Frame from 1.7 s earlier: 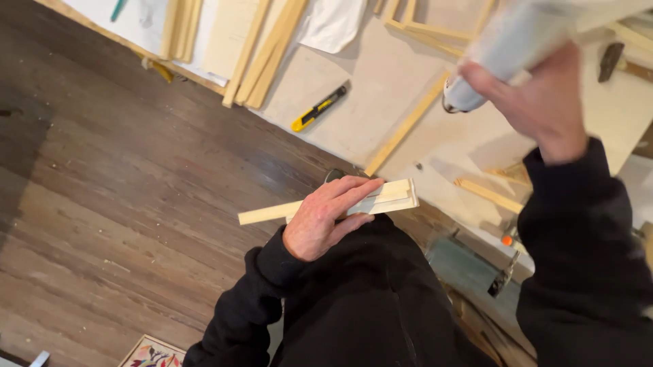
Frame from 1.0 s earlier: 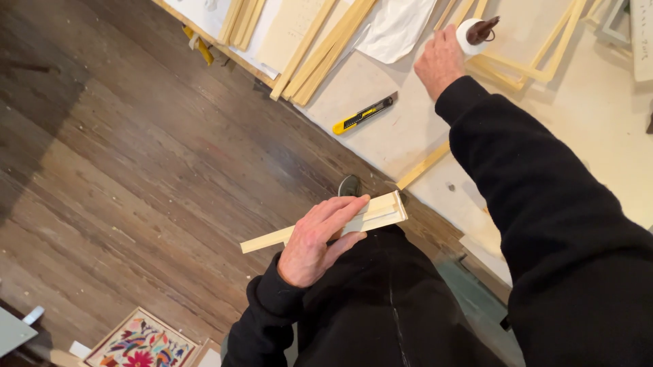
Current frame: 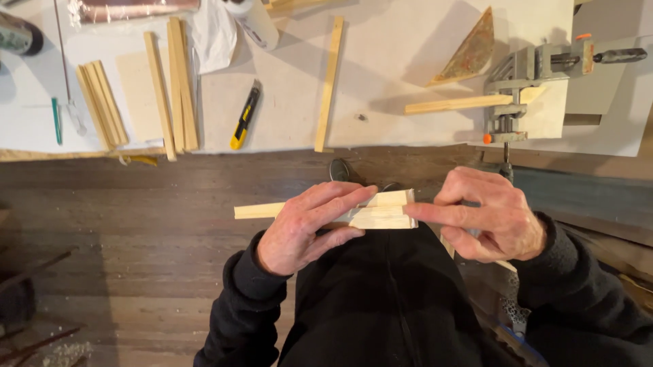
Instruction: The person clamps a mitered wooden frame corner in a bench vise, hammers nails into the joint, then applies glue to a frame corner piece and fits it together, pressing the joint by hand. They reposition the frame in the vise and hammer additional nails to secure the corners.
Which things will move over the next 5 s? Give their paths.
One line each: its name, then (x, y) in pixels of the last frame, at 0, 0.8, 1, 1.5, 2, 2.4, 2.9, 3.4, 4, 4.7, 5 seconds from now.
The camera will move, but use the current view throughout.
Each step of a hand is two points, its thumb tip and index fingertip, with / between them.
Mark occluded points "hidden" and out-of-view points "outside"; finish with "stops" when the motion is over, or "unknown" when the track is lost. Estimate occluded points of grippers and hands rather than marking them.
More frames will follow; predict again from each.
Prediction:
long mitered wooden strip: (322, 205) (334, 204) (334, 205) (328, 202) (327, 201) (326, 202) (327, 203) (325, 201) (329, 203) (335, 206) (328, 239)
short mitered wooden strip: (365, 219) (377, 220) (378, 220) (375, 214) (377, 204) (376, 204) (379, 205) (376, 202) (380, 205) (375, 202) (362, 228)
left hand: (358, 236)/(369, 187) (368, 236)/(384, 187) (368, 236)/(383, 187) (367, 234)/(379, 184) (372, 220)/(377, 170) (371, 221)/(376, 171) (369, 222)/(375, 171) (369, 220)/(373, 169) (369, 223)/(374, 171) (370, 223)/(370, 177) (358, 247)/(354, 204)
right hand: (443, 220)/(413, 210) (457, 201)/(430, 179) (458, 208)/(432, 187) (460, 216)/(432, 198) (447, 231)/(418, 195) (459, 232)/(427, 192) (461, 220)/(428, 176) (460, 234)/(423, 189) (483, 230)/(434, 183) (417, 187)/(395, 178) (400, 158)/(400, 144)

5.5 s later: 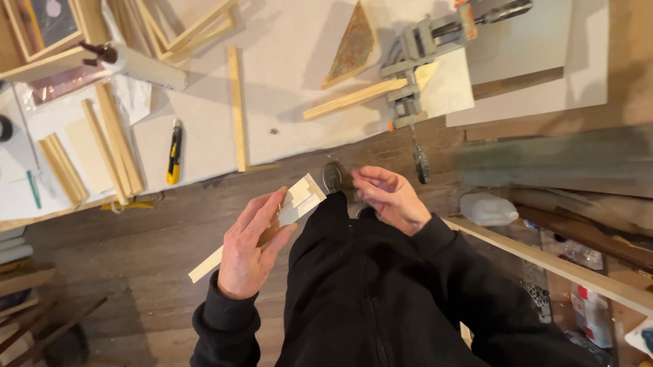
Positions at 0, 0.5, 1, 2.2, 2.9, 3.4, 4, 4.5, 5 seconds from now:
long mitered wooden strip: (252, 229) (332, 184) (362, 132) (378, 143) (432, 60) (424, 58) (421, 56) (418, 53) (411, 53)
short mitered wooden strip: (293, 212) (399, 172) (441, 120) (429, 140) (390, 103) (386, 111) (392, 109) stops
rusty triangular plate: (353, 49) (353, 49) (353, 49) (353, 49) (353, 49) (353, 49) (353, 49) (372, 68) (413, 69)
left hand: (292, 225)/(281, 186) (389, 188)/(392, 145) (427, 138)/(441, 94) (453, 151)/(476, 124) (407, 117)/(423, 94) (398, 115)/(396, 112) (398, 111)/(392, 113) (358, 80)/(357, 62) (393, 80)/(397, 59)
right hand: (370, 186)/(362, 167) (506, 154)/(509, 169) (555, 125)/(551, 130) (494, 82)/(469, 80) (437, 43)/(438, 39) (424, 29)/(432, 20) (423, 29)/(434, 19) (427, 37)/(429, 24) (421, 35)/(416, 26)

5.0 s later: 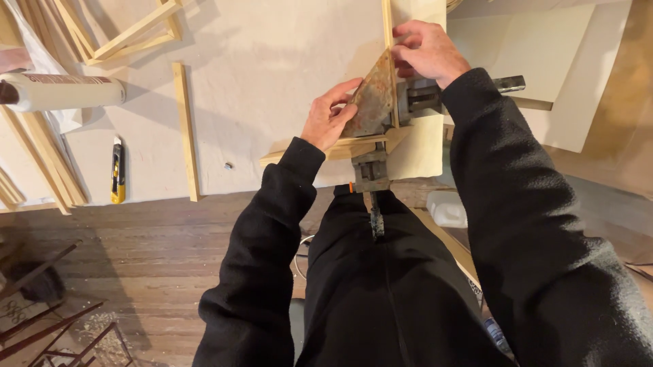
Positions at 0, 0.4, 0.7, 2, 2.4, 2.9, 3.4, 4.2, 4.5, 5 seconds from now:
long mitered wooden strip: (390, 56) (387, 54) (372, 39) stops
short mitered wooden strip: (349, 141) (349, 141) (349, 141) (325, 115) (322, 123) (320, 121) (321, 117) (325, 117) (327, 118) (328, 113)
rusty triangular plate: (372, 102) (374, 103) (373, 103) (344, 79) stops
left hand: (353, 106)/(360, 80) (354, 108)/(360, 84) (349, 113)/(349, 92) (282, 141)/(287, 125) (287, 122)/(297, 112) (282, 123)/(295, 116) (280, 122)/(292, 108) (279, 120)/(298, 109) (280, 123)/(291, 108) (322, 137)/(340, 122)
right hand: (393, 51)/(391, 34) (390, 47)/(387, 31) (401, 60)/(402, 42) (354, 132)/(373, 118) (324, 144)/(321, 126) (334, 138)/(332, 122) (348, 132)/(356, 120) (355, 129)/(383, 131) (356, 128)/(382, 131) (357, 152)/(375, 153)

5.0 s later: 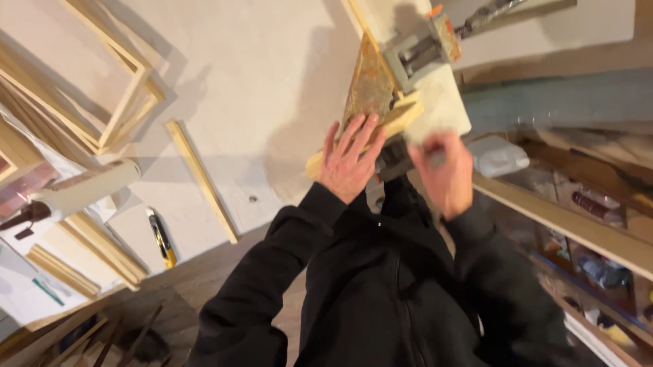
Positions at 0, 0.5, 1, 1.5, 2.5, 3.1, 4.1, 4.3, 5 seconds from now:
long mitered wooden strip: (371, 39) (371, 39) (371, 39) (371, 39) (371, 39) (371, 39) (376, 56) (373, 49) (387, 10)
short mitered wooden strip: (365, 131) (366, 133) (365, 131) (366, 132) (366, 131) (364, 133) (358, 152) stops
black vise screw handle: (421, 211) (423, 208) (421, 207) (419, 207) (417, 207) (414, 200) (419, 218) stops
left hand: (369, 155)/(381, 134) (371, 156)/(382, 134) (371, 154)/(382, 132) (370, 154)/(382, 132) (370, 153)/(383, 132) (370, 151)/(383, 129) (399, 163)/(399, 126) (400, 161)/(398, 125) (400, 159)/(396, 131)
right hand: (409, 154)/(430, 147) (419, 212)/(428, 195) (416, 214)/(427, 200) (415, 215)/(426, 200) (414, 213)/(415, 201) (398, 196)/(407, 208) (356, 35)/(356, 42) (354, 40)/(353, 38) (378, 41)/(378, 32)

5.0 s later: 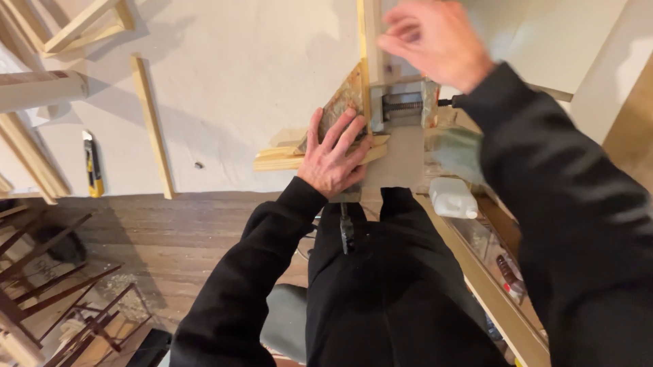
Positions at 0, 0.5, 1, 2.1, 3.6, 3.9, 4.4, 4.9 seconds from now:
short mitered wooden strip: (320, 148) (322, 149) (324, 143) (326, 149) hidden hidden hidden (334, 134)
black vise screw handle: hidden (484, 103) (486, 101) (485, 104) (494, 94) (503, 85) (503, 85) hidden
left hand: (361, 169)/(368, 142) (362, 166)/(369, 141) (360, 165)/(368, 141) (362, 165)/(369, 141) (367, 157)/(373, 128) (372, 144)/(383, 116) (371, 142)/(381, 116) (304, 119)/(319, 95)
right hand: (388, 44)/(393, 32) (481, 110)/(478, 96) (481, 89)/(478, 103) (471, 110)/(483, 94) (459, 117)/(478, 87) (387, 201)/(366, 206) (348, 205)/(363, 211) (328, 164)/(378, 140)

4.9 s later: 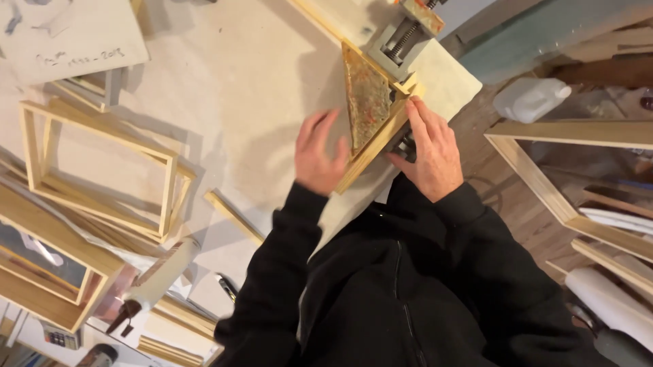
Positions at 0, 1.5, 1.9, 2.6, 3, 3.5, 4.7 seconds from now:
left hand: (345, 143)/(341, 117) (342, 175)/(345, 162) (341, 177)/(344, 165) (341, 176)/(343, 163) stops
right hand: (391, 159)/(411, 102) (430, 166)/(444, 134) (457, 195)/(463, 175) (400, 164)/(415, 123) (398, 152)/(406, 121) (407, 114)/(418, 102) (404, 106)/(414, 100)

